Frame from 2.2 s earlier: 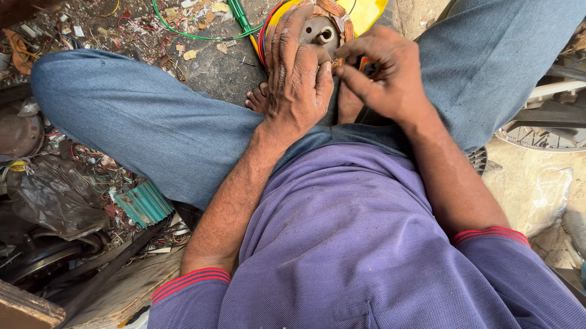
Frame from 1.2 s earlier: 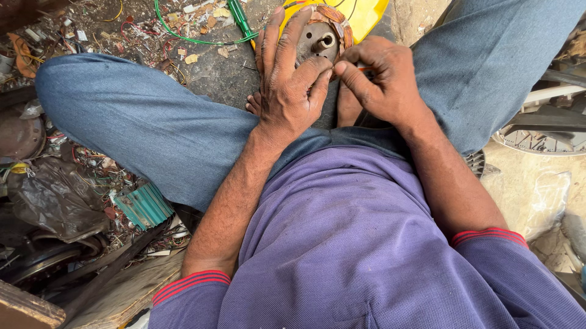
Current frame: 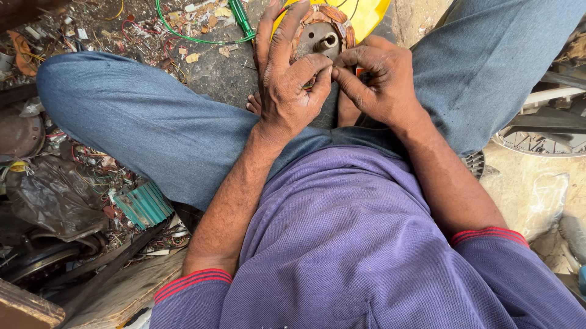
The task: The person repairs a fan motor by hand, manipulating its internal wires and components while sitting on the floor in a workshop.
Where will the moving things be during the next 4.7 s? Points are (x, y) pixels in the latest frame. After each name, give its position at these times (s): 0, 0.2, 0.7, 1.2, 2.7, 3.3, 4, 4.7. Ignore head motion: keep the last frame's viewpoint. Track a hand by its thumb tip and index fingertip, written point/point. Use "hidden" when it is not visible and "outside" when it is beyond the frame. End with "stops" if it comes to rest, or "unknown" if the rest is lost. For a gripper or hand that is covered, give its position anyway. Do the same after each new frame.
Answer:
left hand: (328, 65)/(326, 63) (329, 66)/(325, 63) (327, 67)/(326, 63) (325, 70)/(321, 67) (272, 43)/(271, 45) (232, 45)/(225, 39) (306, 70)/(302, 69) (207, 31)/(180, 4)
right hand: (335, 73)/(339, 60) (337, 69)/(342, 58) (351, 54)/(354, 53) (332, 69)/(337, 58) (333, 70)/(337, 60) (339, 70)/(347, 53) (344, 60)/(351, 50) (333, 120)/(330, 96)

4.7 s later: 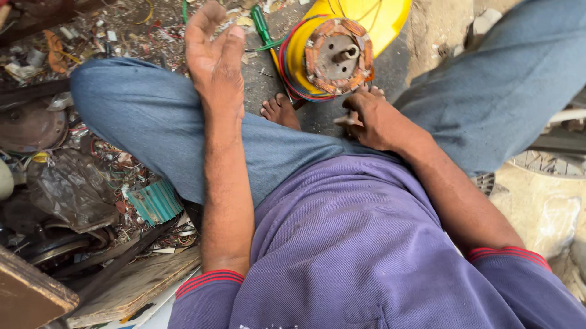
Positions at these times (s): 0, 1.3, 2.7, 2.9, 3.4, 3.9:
left hand: (239, 35)/(217, 9) outside unknown
right hand: (348, 126)/(347, 104) (359, 115)/(353, 90) (357, 127)/(352, 102) (342, 119)/(340, 96) (334, 119)/(336, 101) (336, 124)/(343, 113)

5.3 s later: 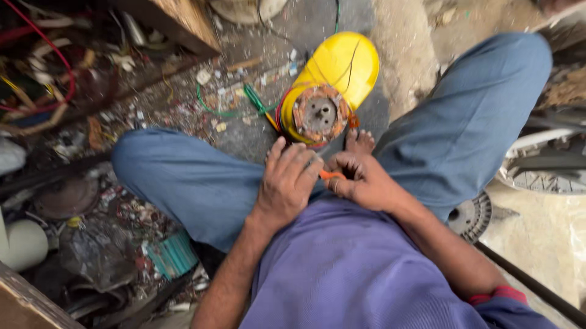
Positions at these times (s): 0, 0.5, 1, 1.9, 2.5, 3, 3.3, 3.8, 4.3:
orange-handled scissors: (330, 175) (324, 147) (336, 128) (332, 131) (335, 134) (306, 137) (270, 144) (314, 141) (316, 132)
left hand: (313, 173)/(319, 157) (315, 158)/(314, 134) (334, 141)/(326, 118) (328, 143)/(322, 121) (331, 146)/(323, 121) (306, 146)/(298, 119) (273, 148)/(261, 127) (311, 156)/(301, 130) (313, 144)/(305, 122)
right hand: (329, 185)/(331, 182) (343, 131)/(350, 116) (349, 120)/(355, 112) (331, 127)/(332, 117) (330, 127)/(333, 116) (328, 127)/(332, 113) (316, 132)/(317, 120) (309, 131)/(312, 119) (312, 129)/(313, 116)

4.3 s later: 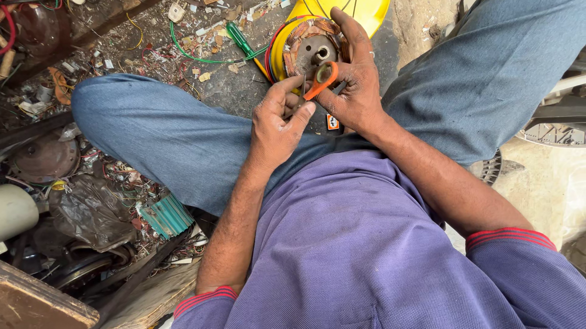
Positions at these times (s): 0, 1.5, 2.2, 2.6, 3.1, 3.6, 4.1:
orange-handled scissors: (313, 91) (211, 39) hidden hidden hidden hidden hidden
black test lead wire: (320, 8) (320, 8) (320, 8) (320, 8) (320, 8) outside outside
black test lead wire: (347, 5) (347, 5) (347, 5) (347, 5) (347, 5) (353, 20) (332, 8)
left hand: (310, 106)/(301, 79) (207, 49)/(193, 35) (233, 76)/(228, 68) (251, 52)/(241, 47) outside outside outside
right hand: (308, 87)/(310, 72) (326, 85)/(334, 65) (386, 34)/(396, 14) (376, 40)/(382, 25) (383, 39)/(392, 21) (375, 32)/(386, 13) (361, 14)/(357, 19)

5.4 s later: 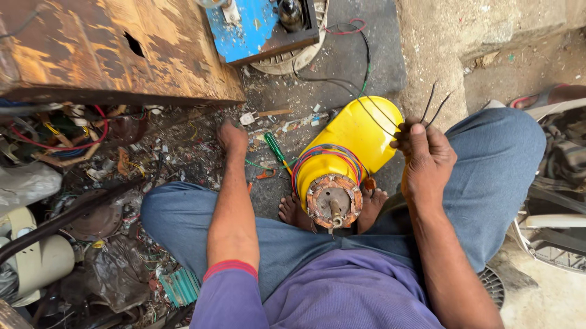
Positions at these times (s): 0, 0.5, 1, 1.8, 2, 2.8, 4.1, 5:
white plug with green wire: (246, 119) (257, 34) (266, 35) (285, 36) stops
black test lead wire: (427, 106) (431, 108) (428, 118) (425, 157) (405, 187) (317, 320) (298, 253) hidden
black test lead wire: (437, 112) (442, 113) (440, 122) (427, 155) (410, 185) (364, 277) (348, 242) hidden
left hand: (241, 126)/(232, 120) (261, 45)/(249, 36) unknown
right hand: (417, 126)/(408, 122) (417, 128)/(408, 123) (412, 138)/(403, 134) (397, 168)/(384, 164) (383, 184)/(373, 171) (384, 245)/(380, 236) (372, 228)/(375, 222) (370, 227)/(382, 228)

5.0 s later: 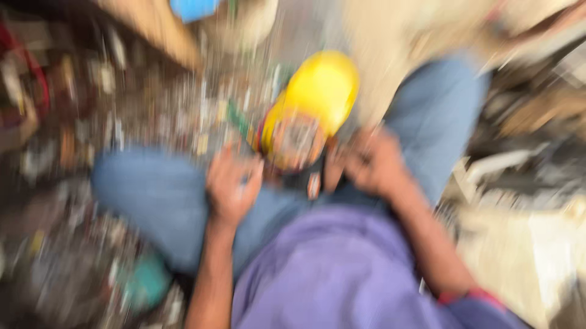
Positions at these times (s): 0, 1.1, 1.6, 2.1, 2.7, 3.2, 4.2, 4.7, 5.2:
black test lead wire: hidden (250, 149) hidden hidden (293, 167) (277, 163) hidden hidden hidden
black test lead wire: hidden (328, 153) (315, 170) (317, 166) (325, 165) (332, 156) (325, 152) (322, 150) (327, 160)
left hand: (260, 165)/(255, 165) (244, 155)/(240, 144) unknown
right hand: (343, 156)/(354, 156) (339, 162)/(340, 157) (328, 182)/(327, 174) (332, 177)/(331, 171) (343, 173)/(341, 169) (344, 162)/(343, 153) (337, 160)/(339, 155) (333, 160)/(333, 152) (337, 165)/(336, 155)

